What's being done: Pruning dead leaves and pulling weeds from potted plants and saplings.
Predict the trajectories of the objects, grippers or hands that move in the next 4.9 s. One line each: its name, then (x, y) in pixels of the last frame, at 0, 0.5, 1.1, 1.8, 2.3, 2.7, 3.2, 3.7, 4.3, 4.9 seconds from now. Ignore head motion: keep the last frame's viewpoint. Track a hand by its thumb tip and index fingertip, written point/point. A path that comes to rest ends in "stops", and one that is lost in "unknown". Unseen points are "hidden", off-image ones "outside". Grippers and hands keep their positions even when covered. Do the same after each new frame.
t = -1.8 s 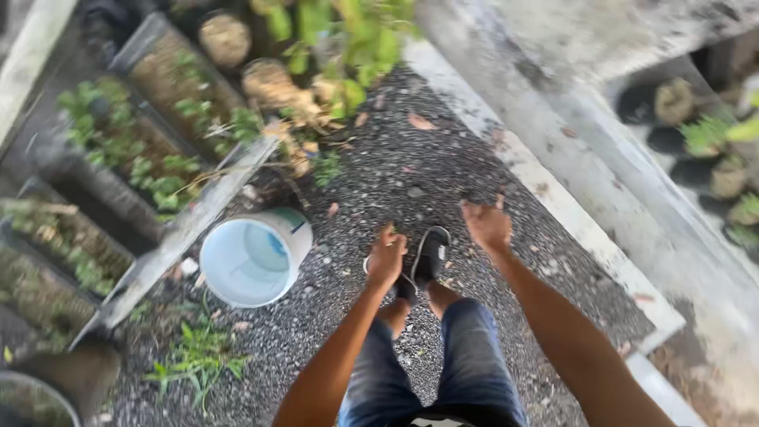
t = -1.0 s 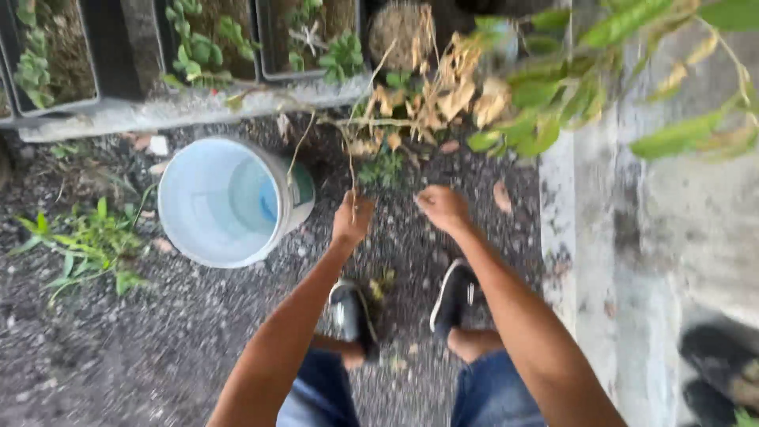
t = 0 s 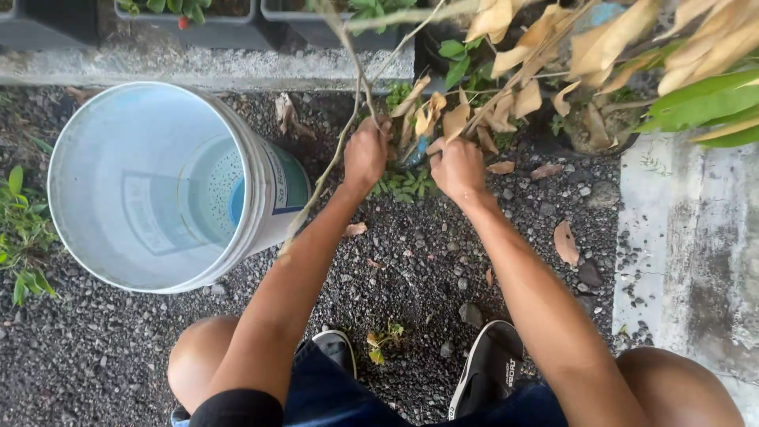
small blue-handled cutter: hidden (410, 133) (429, 134) (430, 144) (398, 112) (410, 125) (425, 141) hidden hidden hidden
bunch of green weeds: (400, 95) (400, 95) (444, 204) (443, 206) (446, 200) (448, 195) (451, 188) hidden hidden (421, 178)
left hand: (385, 124)/(385, 124) (379, 131)/(377, 123) (396, 160)/(375, 133) (410, 164)/(373, 124) (398, 162)/(378, 129) (406, 165)/(371, 125) (406, 166)/(374, 129) (375, 156)/(376, 140) (360, 145)/(361, 140) (372, 154)/(360, 158)
right hand: (444, 158)/(433, 153) (412, 163)/(428, 135) (423, 148)/(431, 155) (431, 156)/(423, 168) (408, 143)/(400, 118) (412, 135)/(422, 128) (412, 146)/(427, 146) (410, 140)/(416, 135) (401, 133)/(381, 119) (428, 132)/(427, 126)

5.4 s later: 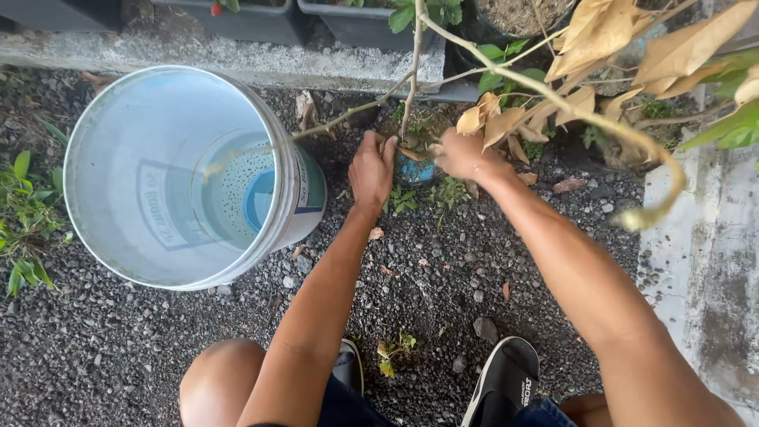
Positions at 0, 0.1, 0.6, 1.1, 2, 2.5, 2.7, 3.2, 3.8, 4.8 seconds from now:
left hand: (392, 138)/(381, 146) (391, 134)/(390, 126) (396, 117)/(400, 115) (390, 114)/(392, 108) (386, 119)/(389, 114) (387, 117)/(388, 114) (386, 119)/(387, 114) (386, 119)/(387, 113) (384, 120)/(386, 113) (380, 120)/(375, 112)
right hand: (439, 162)/(450, 152) (436, 148)/(452, 132) (424, 147)/(418, 127) (409, 146)/(420, 134) (410, 146)/(417, 127) (408, 145)/(418, 125) (408, 147)/(417, 127) (408, 146)/(418, 126) (408, 147)/(417, 126) (424, 145)/(421, 127)

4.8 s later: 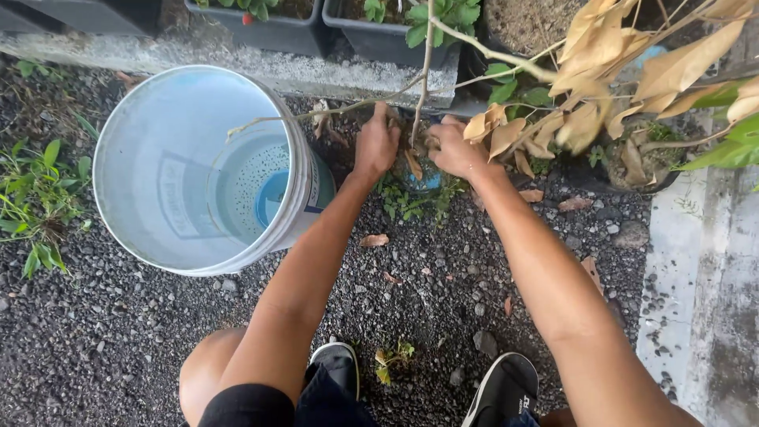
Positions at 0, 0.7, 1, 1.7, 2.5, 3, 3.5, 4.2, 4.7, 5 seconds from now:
bunch of green weeds: (446, 192) (453, 198) (447, 185) (450, 208) (490, 244) (448, 226) (433, 224) (413, 220) (412, 208) (404, 207)
handful of dry brown leaves: hidden (418, 149) (380, 125) hidden hidden hidden hidden hidden hidden hidden
left hand: (392, 127)/(388, 119) (404, 154)/(399, 147) (378, 137)/(371, 151) (397, 155)/(396, 149) (391, 175)/(387, 174) (402, 187)/(392, 188) (404, 183)/(393, 185) (392, 185)/(384, 189) (378, 177)/(392, 193) (380, 181)/(371, 195)
right hand: (433, 154)/(431, 137) (444, 173)/(449, 157) (445, 134)/(438, 126) (431, 163)/(433, 153) (462, 215)/(470, 214) (447, 185)/(457, 186) (442, 190)/(451, 184) (420, 196)/(425, 207) (417, 183)/(454, 171) (407, 189)/(409, 198)

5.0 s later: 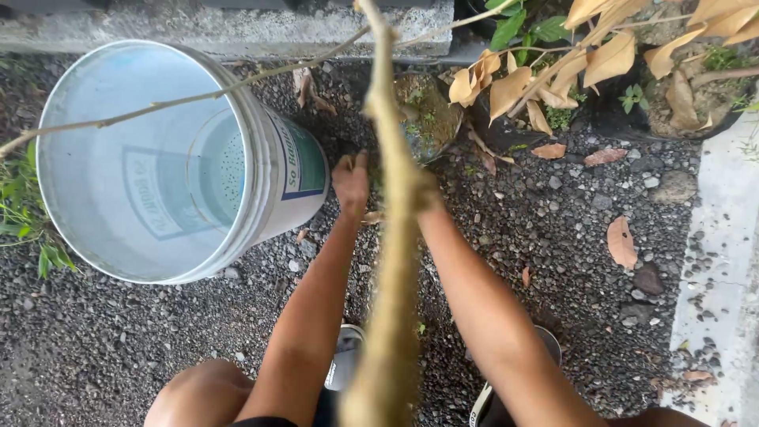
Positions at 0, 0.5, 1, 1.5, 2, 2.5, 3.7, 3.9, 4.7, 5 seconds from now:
small blue-handled cutter: hidden hidden hidden hidden hidden (554, 181) (570, 158) (574, 161) (615, 165) (627, 170)
bunch of green weeds: (392, 185) (387, 179) (395, 186) (396, 209) (487, 237) (625, 224) (695, 209) (729, 212) (748, 230) (733, 236)
handful of dry brown leaves: hidden hidden hidden hidden (450, 220) (520, 281) (532, 271) (537, 279) (544, 276) (547, 265)
left hand: (370, 156)/(362, 171) (371, 136)/(374, 155) (376, 131)/(374, 157) (366, 130)/(386, 152) (430, 155)/(466, 218) (485, 177)/(529, 313) (507, 176)/(550, 309) (509, 180)/(536, 316) (519, 189)/(556, 323) (522, 186)/(564, 299)
right hand: (402, 161)/(407, 170) (399, 160)/(402, 163) (404, 166)/(409, 175) (400, 185)/(403, 193) (480, 209)/(491, 206) (552, 228)/(537, 215) (556, 226)/(541, 202) (557, 223)/(543, 206) (561, 226)/(564, 200) (569, 224)/(574, 198)

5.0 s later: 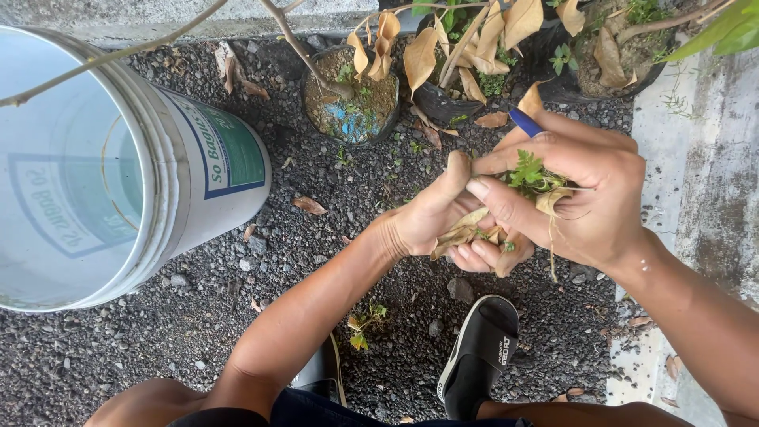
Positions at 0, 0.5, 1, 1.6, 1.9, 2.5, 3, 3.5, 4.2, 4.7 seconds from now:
small blue-handled cutter: (527, 123) (536, 119) (537, 115) (539, 108) (530, 103) (467, 148) (437, 170) (443, 162) stops
bunch of green weeds: (536, 179) (536, 174) (528, 176) (536, 165) (537, 148) (481, 222) (451, 219) stops
handful of dry brown leaves: (467, 232) (464, 218) (464, 216) (467, 211) (458, 209) (400, 215) (410, 171) (405, 196) stops
dry-leaved sapling in a black pot: (453, 88) (453, 88) (453, 88) (453, 88) (453, 88) (453, 88) (453, 88) (453, 88) (464, 81) (481, 101)
left hand: (439, 152)/(495, 264) (455, 148)/(516, 232) (472, 157)/(491, 222) (454, 144)/(515, 230) (436, 133)/(482, 223) (450, 179)/(433, 182) (414, 174)/(403, 194) (458, 156)/(442, 134) (449, 93)/(431, 105) (445, 76)/(437, 84)
right hand: (485, 187)/(488, 160) (495, 174)/(501, 152) (489, 172)/(508, 152) (504, 165)/(517, 159) (506, 153)/(514, 153) (468, 220)/(484, 221) (432, 209)/(434, 163) (491, 76)/(504, 52) (519, 62)/(524, 72) (505, 102)/(512, 101)

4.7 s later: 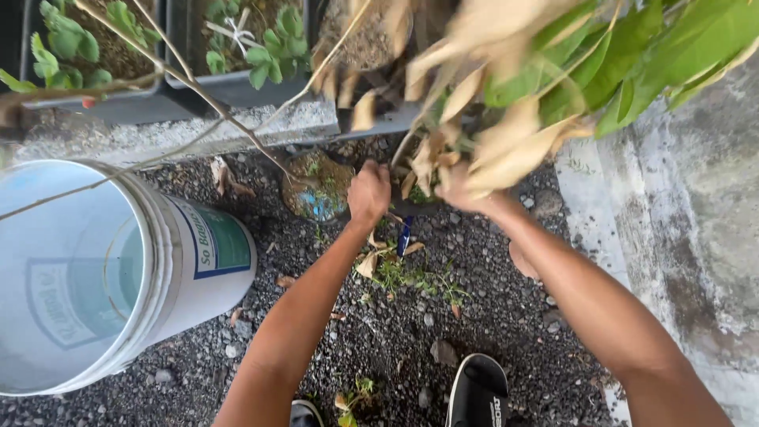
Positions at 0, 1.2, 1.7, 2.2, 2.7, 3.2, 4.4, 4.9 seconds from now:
dry-leaved sapling in a black pot: (414, 180) (415, 185) (419, 187) (413, 197) (411, 185) (407, 186) (410, 171) (411, 181)
left hand: (382, 165)/(379, 172) (407, 190)/(380, 161) (405, 193)/(378, 168) (397, 199)/(398, 184) (389, 176)/(390, 168) (387, 182)/(387, 169) (400, 175)/(382, 155) (403, 180)/(374, 158)
right hand: (433, 179)/(439, 177) (440, 163)/(443, 153) (445, 170)/(445, 161) (468, 159)/(454, 167) (456, 154)/(456, 162) (440, 175)/(440, 188) (438, 152)/(429, 153) (418, 185)/(427, 172)

